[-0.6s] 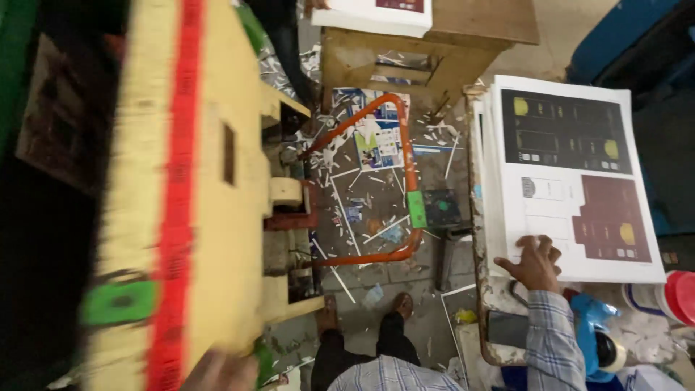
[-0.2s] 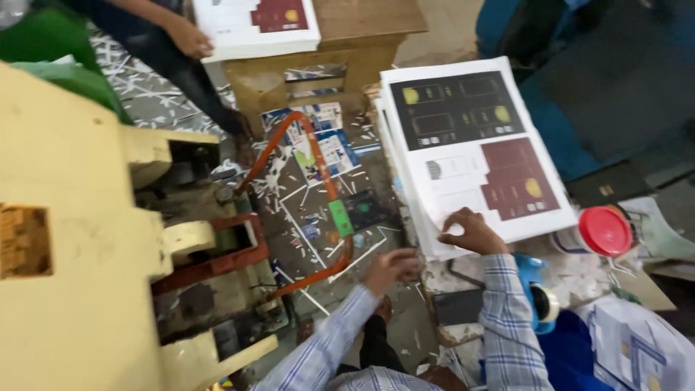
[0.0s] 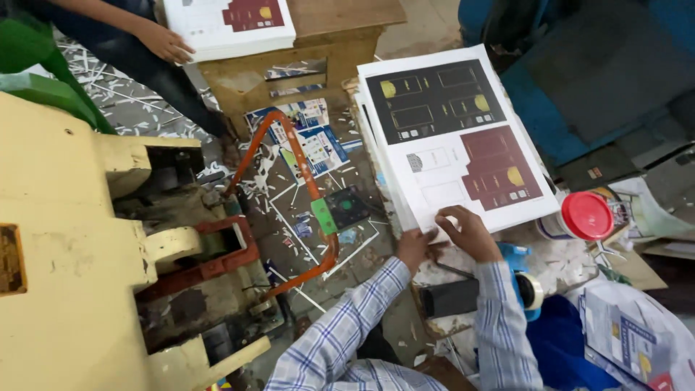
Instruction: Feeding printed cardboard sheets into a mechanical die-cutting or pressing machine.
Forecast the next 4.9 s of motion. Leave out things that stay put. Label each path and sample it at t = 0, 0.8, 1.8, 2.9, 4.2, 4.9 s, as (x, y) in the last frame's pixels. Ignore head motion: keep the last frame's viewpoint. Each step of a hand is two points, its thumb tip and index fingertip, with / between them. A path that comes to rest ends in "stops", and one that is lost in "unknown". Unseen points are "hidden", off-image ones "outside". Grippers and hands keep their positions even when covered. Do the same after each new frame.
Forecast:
printed cardboard sheet: (456, 141) (116, 200) hidden hidden hidden hidden
printed cardboard sheet: hidden (447, 147) (447, 147) (433, 138) (469, 153) (380, 186)
left hand: (432, 234)/(435, 235) (38, 357)/(19, 339) unknown
right hand: (434, 230)/(438, 223) (265, 255)/(267, 214) (423, 235)/(439, 214) (490, 221)/(485, 209) (458, 240)/(452, 220) (468, 294)/(467, 259)

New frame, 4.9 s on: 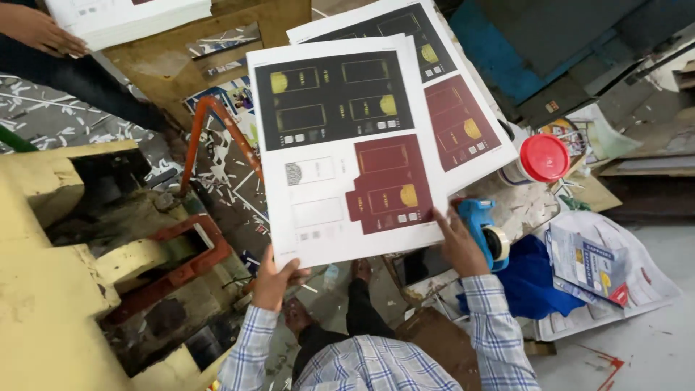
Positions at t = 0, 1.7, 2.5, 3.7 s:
printed cardboard sheet: (434, 92) (434, 92) (380, 116) (91, 207)
right hand: (444, 243)/(440, 209) (380, 197)/(391, 173) (436, 213)/(454, 190) (150, 259)/(130, 237)

